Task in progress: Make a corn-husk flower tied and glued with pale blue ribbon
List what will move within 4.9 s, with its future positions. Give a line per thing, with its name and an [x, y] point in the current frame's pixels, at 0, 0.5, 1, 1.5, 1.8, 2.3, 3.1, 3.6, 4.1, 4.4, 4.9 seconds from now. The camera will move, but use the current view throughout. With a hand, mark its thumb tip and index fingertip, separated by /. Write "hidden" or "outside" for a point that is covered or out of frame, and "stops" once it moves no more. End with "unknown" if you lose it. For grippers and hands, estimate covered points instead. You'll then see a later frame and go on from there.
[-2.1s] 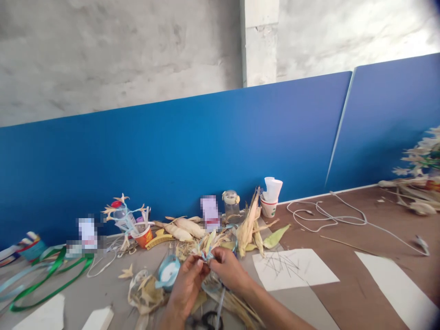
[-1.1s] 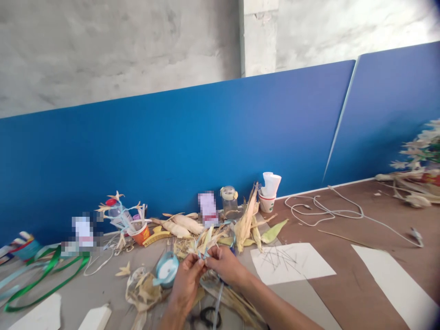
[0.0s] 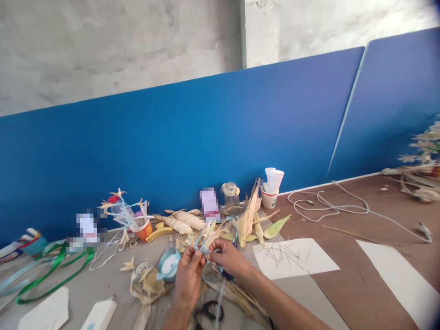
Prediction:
corn-husk flower sprig: [203, 240] [202, 241] [203, 245] [206, 246] [206, 246] [205, 240] [200, 252] [182, 269] [185, 257] [195, 248] [195, 245]
pale blue ribbon: [202, 247] [202, 248] [203, 251] [208, 253] [208, 254] [205, 252] [208, 268] [201, 267] [202, 257] [204, 251] [199, 251]
left hand: [201, 249]/[198, 254] [201, 248]/[196, 253] [203, 250]/[200, 255] [208, 252]/[207, 257] [208, 252]/[206, 257] [199, 249]/[196, 253] [200, 261]/[201, 261] [200, 268]/[204, 263] [202, 261]/[204, 256] [196, 253]/[200, 252] [196, 246]/[199, 252]
right hand: [210, 257]/[212, 255] [211, 247]/[207, 244] [208, 250]/[209, 252] [206, 250]/[207, 249] [205, 251]/[207, 250] [217, 238]/[216, 229] [202, 253]/[199, 252] [201, 256]/[204, 257] [202, 248]/[207, 247] [204, 242]/[208, 243] [200, 251]/[204, 256]

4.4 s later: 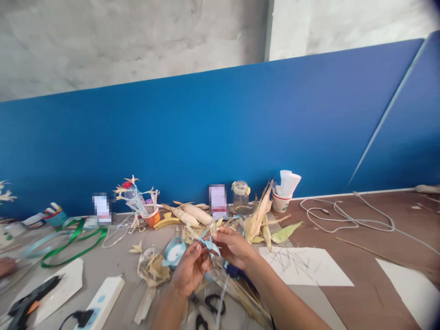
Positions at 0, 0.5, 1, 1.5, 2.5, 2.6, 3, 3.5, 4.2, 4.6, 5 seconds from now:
corn-husk flower sprig: [202, 241] [203, 238] [203, 236] [206, 234] [211, 229] [211, 230] [213, 231] [212, 232] [212, 233] [215, 234] [216, 234]
pale blue ribbon: [211, 246] [206, 245] [209, 245] [209, 241] [205, 237] [205, 237] [207, 240] [207, 241] [209, 243] stops
right hand: [212, 236]/[215, 238] [207, 245]/[210, 250] [211, 238]/[216, 248] [214, 242]/[214, 243] [215, 240]/[212, 241] [212, 243]/[209, 245] [209, 243]/[209, 248] [211, 245]/[212, 250] [210, 246]/[209, 251] [216, 242]/[211, 240] [216, 242]/[208, 240]

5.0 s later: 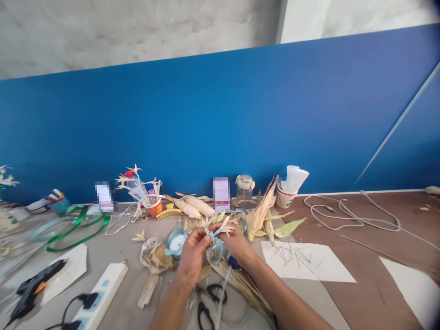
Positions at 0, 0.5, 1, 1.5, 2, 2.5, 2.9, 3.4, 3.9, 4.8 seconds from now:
corn-husk flower sprig: [219, 226] [218, 226] [218, 227] [215, 226] [214, 229] [214, 225] [210, 227] [213, 227] [209, 227] [205, 228]
blue hot glue gun: [235, 261] [235, 261] [235, 261] [235, 261] [235, 261] [235, 261] [235, 261] [235, 261] [237, 256] [242, 255]
left hand: [211, 236]/[207, 233] [209, 235]/[204, 229] [210, 234]/[207, 230] [207, 233]/[203, 230] [207, 233]/[200, 230] [206, 233]/[202, 230] [205, 235]/[203, 232] [206, 232]/[203, 232] [201, 230]/[198, 230] [200, 231]/[198, 229]
right hand: [219, 234]/[211, 232] [215, 235]/[207, 233] [214, 237]/[210, 236] [221, 229]/[218, 228] [234, 238]/[232, 235] [227, 232]/[224, 231] [212, 225]/[208, 229] [223, 233]/[219, 236] [247, 267]/[244, 255] [251, 268]/[244, 259]

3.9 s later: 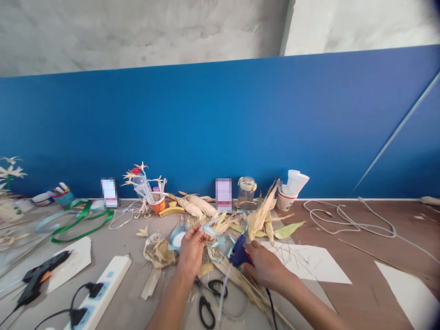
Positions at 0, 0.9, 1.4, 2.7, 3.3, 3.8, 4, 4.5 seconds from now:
pale blue ribbon: [217, 240] [218, 241] [218, 248] [215, 260] stops
blue hot glue gun: [240, 252] [246, 249] [252, 232] [222, 241] stops
right hand: [247, 265]/[245, 254] [251, 265]/[245, 256] [243, 245]/[240, 239] [219, 254]/[223, 259] [219, 256]/[224, 259] [220, 254]/[224, 260] [221, 254]/[222, 257] [221, 252]/[222, 256]

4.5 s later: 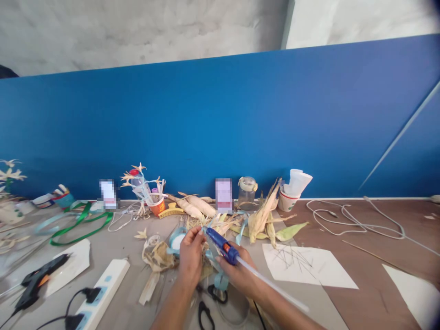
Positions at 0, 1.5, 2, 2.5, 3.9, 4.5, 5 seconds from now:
right hand: [220, 256]/[222, 260] [222, 255]/[221, 252] [221, 256]/[221, 254] [223, 256]/[224, 257] [221, 258]/[221, 257] [221, 256]/[220, 253] [222, 256]/[219, 252]

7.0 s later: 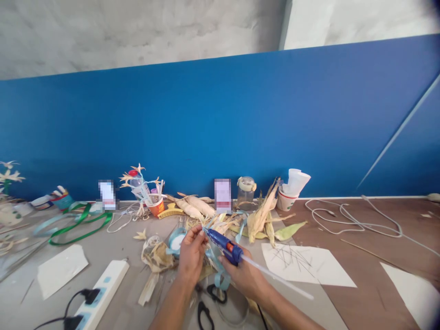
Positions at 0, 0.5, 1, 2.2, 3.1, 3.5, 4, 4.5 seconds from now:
corn-husk flower sprig: [206, 225] [206, 225] [206, 225] [248, 301] [245, 288] [241, 294] [208, 224] [203, 224]
pale blue ribbon: [217, 261] [217, 262] [217, 262] [224, 306] [225, 296] [220, 298] [215, 263] [210, 263]
blue hot glue gun: [226, 246] [226, 247] [229, 245] [235, 236] [233, 234] [237, 230] [257, 232] [224, 249]
left hand: [206, 230]/[202, 227] [206, 230]/[202, 227] [205, 230]/[201, 227] [231, 294]/[242, 284] [229, 279]/[235, 275] [223, 283]/[231, 270] [202, 229]/[198, 227] [203, 229]/[199, 227]
right hand: [222, 256]/[220, 253] [222, 257]/[221, 250] [221, 258]/[221, 255] [242, 246]/[236, 227] [239, 248]/[234, 227] [241, 242]/[237, 227] [242, 242]/[238, 231] [221, 261]/[219, 256]

